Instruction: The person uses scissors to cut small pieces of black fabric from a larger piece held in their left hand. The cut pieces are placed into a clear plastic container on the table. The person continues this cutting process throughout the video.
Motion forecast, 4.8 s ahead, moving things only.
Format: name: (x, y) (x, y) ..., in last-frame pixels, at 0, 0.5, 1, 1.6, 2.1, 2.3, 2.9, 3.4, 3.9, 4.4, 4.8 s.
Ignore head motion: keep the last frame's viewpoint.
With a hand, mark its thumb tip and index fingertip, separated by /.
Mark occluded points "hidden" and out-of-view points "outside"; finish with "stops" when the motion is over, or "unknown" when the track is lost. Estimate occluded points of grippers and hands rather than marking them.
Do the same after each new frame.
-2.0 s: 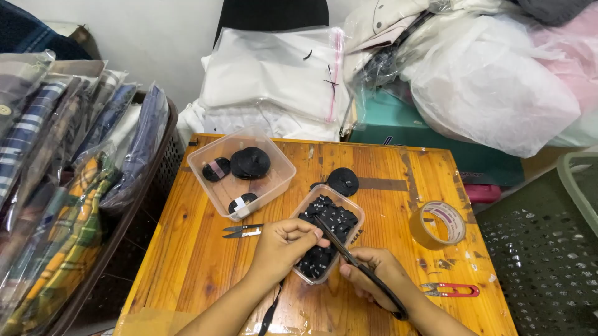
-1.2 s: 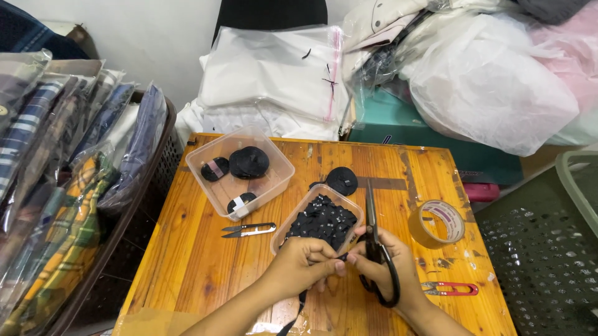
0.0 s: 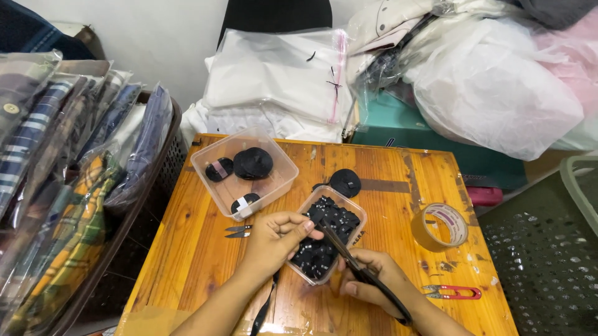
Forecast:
large black scissors: (359, 269) (358, 267) (358, 267) (376, 248) (377, 260) (359, 268) (358, 267) (357, 267) (358, 267) (361, 261) (374, 248)
long black fabric label strip: (269, 299) (273, 300) (275, 300) (295, 302) (274, 298) (272, 294) (281, 297) (283, 297) (283, 297) (282, 297) (296, 303)
left hand: (311, 224)/(316, 226) (325, 235)/(327, 243) (325, 234)/(327, 243) (345, 266)/(339, 270) (322, 234)/(324, 234) (309, 222)/(310, 222) (327, 239)/(328, 246) (329, 240)/(329, 248) (330, 240)/(330, 248) (327, 238)/(327, 245) (347, 269)/(336, 271)
right hand: (340, 287)/(340, 275) (341, 276)/(344, 274) (337, 274)/(346, 277) (348, 258)/(356, 240) (359, 278)/(354, 254) (343, 282)/(340, 272) (345, 272)/(339, 270) (341, 273)/(341, 275) (341, 271)/(344, 276) (338, 272)/(344, 266) (348, 261)/(353, 239)

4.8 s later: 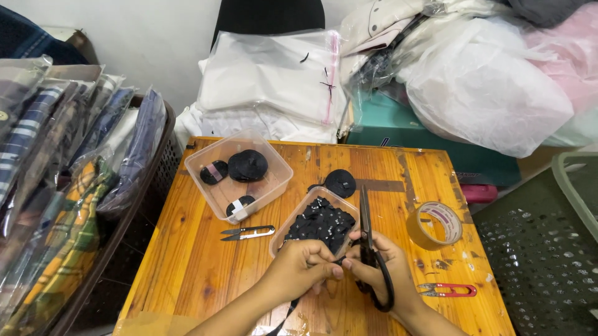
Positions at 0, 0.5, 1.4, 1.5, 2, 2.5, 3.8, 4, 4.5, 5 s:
large black scissors: (369, 247) (380, 244) (356, 264) (356, 264) (358, 265) (358, 262) (353, 265) (353, 265) (355, 265) (367, 251)
long black fabric label strip: (292, 305) (279, 301) (277, 299) (280, 299) (276, 299) (277, 298) (274, 294) (281, 299) (283, 299) (293, 301)
left hand: (343, 269)/(332, 272) (330, 248)/(332, 255) (320, 235)/(323, 238) (322, 236)/(325, 240) (321, 233)/(326, 239) (322, 235)/(327, 241) (305, 225)/(310, 227) (318, 234)/(322, 241) (321, 236)/(325, 244) (337, 257)/(336, 263)
right hand: (343, 261)/(348, 239) (358, 263)/(354, 231) (341, 271)/(340, 274) (340, 269)/(341, 277) (337, 271)/(343, 273) (339, 270)/(346, 272) (340, 274)/(335, 271) (339, 271)/(337, 271) (337, 266)/(337, 272) (342, 265)/(347, 236)

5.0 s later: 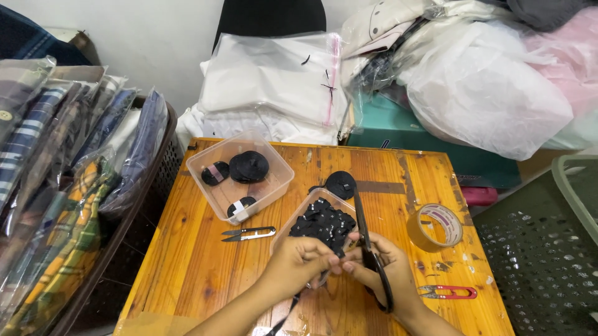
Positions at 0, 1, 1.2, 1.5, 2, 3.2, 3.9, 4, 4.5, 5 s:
large black scissors: (368, 252) (356, 264) (357, 265) (357, 266) (357, 267) (390, 239) (360, 261) stops
long black fabric label strip: (294, 301) (269, 299) (271, 299) (276, 301) (279, 299) (295, 302) (277, 292) (278, 293) (285, 295) (287, 294)
left hand: (338, 258)/(338, 264) (304, 223)/(307, 223) (310, 227)/(311, 228) (319, 235)/(322, 239) (320, 237)/(324, 242) (339, 258)/(338, 261) (309, 224)/(310, 218) (310, 226)/(311, 218) (318, 232)/(323, 230) (318, 231)/(323, 229)
right hand: (344, 266)/(349, 238) (342, 282)/(337, 270) (346, 278)/(339, 269) (343, 274)/(340, 272) (339, 271)/(344, 279) (365, 243)/(372, 224) (347, 275)/(343, 265) (347, 278)/(342, 268) (345, 266)/(344, 274) (342, 265)/(345, 276)

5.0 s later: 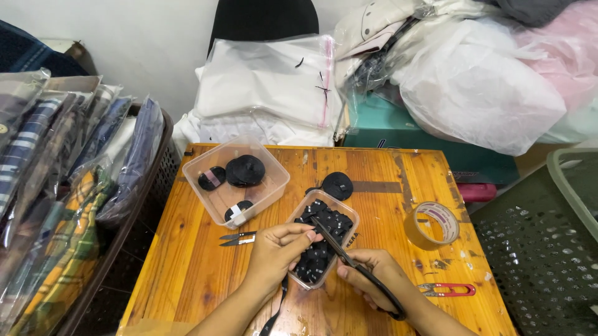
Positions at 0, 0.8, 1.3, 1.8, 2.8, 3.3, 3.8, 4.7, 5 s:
large black scissors: (354, 265) (368, 247) (371, 262) (350, 265) (351, 267) (351, 267) (356, 262) (376, 246) (357, 264)
long black fabric label strip: (282, 297) (303, 301) (269, 303) (271, 303) (275, 303) (275, 303) (272, 304) (278, 308) (267, 302)
left hand: (312, 233)/(317, 231) (339, 264)/(341, 264) (308, 235)/(310, 232) (309, 234)/(312, 236) (316, 240)/(321, 244) (317, 240)/(322, 245) (311, 234)/(317, 243) (323, 251)/(328, 252) (300, 227)/(302, 221)
right hand: (337, 266)/(340, 276) (344, 262)/(349, 237) (350, 286)/(341, 241) (341, 272)/(330, 270) (337, 273)/(338, 280) (336, 272)/(337, 278) (341, 269)/(337, 264) (359, 264)/(353, 233) (338, 285)/(337, 267)

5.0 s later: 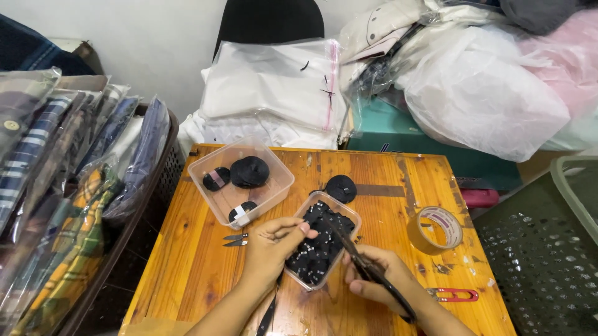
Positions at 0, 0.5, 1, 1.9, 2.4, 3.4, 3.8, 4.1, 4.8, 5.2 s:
large black scissors: (363, 266) (359, 267) (360, 267) (373, 250) (392, 241) (361, 269) stops
long black fabric label strip: (274, 301) (288, 300) (292, 301) (304, 302) (288, 308) (278, 301) (281, 301) (285, 301) stops
left hand: (307, 228)/(310, 222) (320, 238)/(321, 238) (323, 240)/(327, 240) (339, 259)/(337, 267) (337, 259)/(341, 265) (306, 226)/(311, 226) (313, 233)/(318, 232) (319, 238)/(325, 240) stops
right hand: (345, 286)/(344, 269) (344, 272)/(347, 276) (344, 268)/(349, 280) (347, 266)/(352, 234) (365, 250)/(371, 228) (346, 278)/(344, 276) (345, 275)/(344, 277) (344, 272)/(347, 283) stops

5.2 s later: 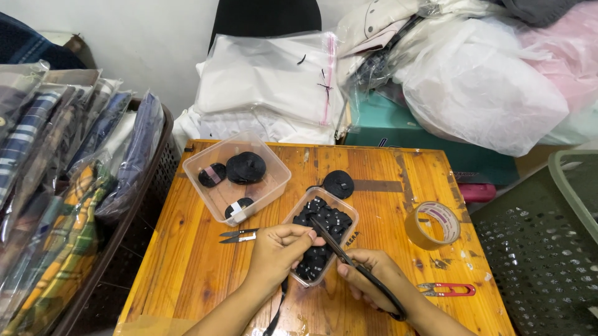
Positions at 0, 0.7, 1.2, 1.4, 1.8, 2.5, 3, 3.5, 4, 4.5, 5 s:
large black scissors: (353, 264) (356, 263) (372, 247) (383, 241) (357, 263) (353, 266) (359, 257) (371, 246) (372, 259) (350, 265) (352, 265)
long black fabric label strip: (282, 299) (279, 298) (304, 302) (287, 305) (265, 296) (279, 296) (277, 296) (294, 307) (273, 302) (269, 302) (275, 301)
left hand: (314, 233)/(319, 234) (309, 228)/(314, 233) (339, 261)/(339, 270) (334, 259)/(337, 264) (300, 223)/(303, 222) (312, 231)/(317, 234) (314, 232)/(315, 236) (341, 267)/(339, 264) (310, 234)/(314, 235) (303, 226)/(309, 233) (311, 231)/(318, 238)
right hand: (337, 265)/(344, 279) (336, 267)/(343, 274) (344, 261)/(351, 237) (353, 252)/(361, 231) (343, 281)/(332, 262) (336, 267)/(348, 284) (340, 267)/(335, 254) (345, 258)/(348, 233) (353, 281)/(342, 235) (339, 272)/(331, 269) (339, 271)/(333, 272)

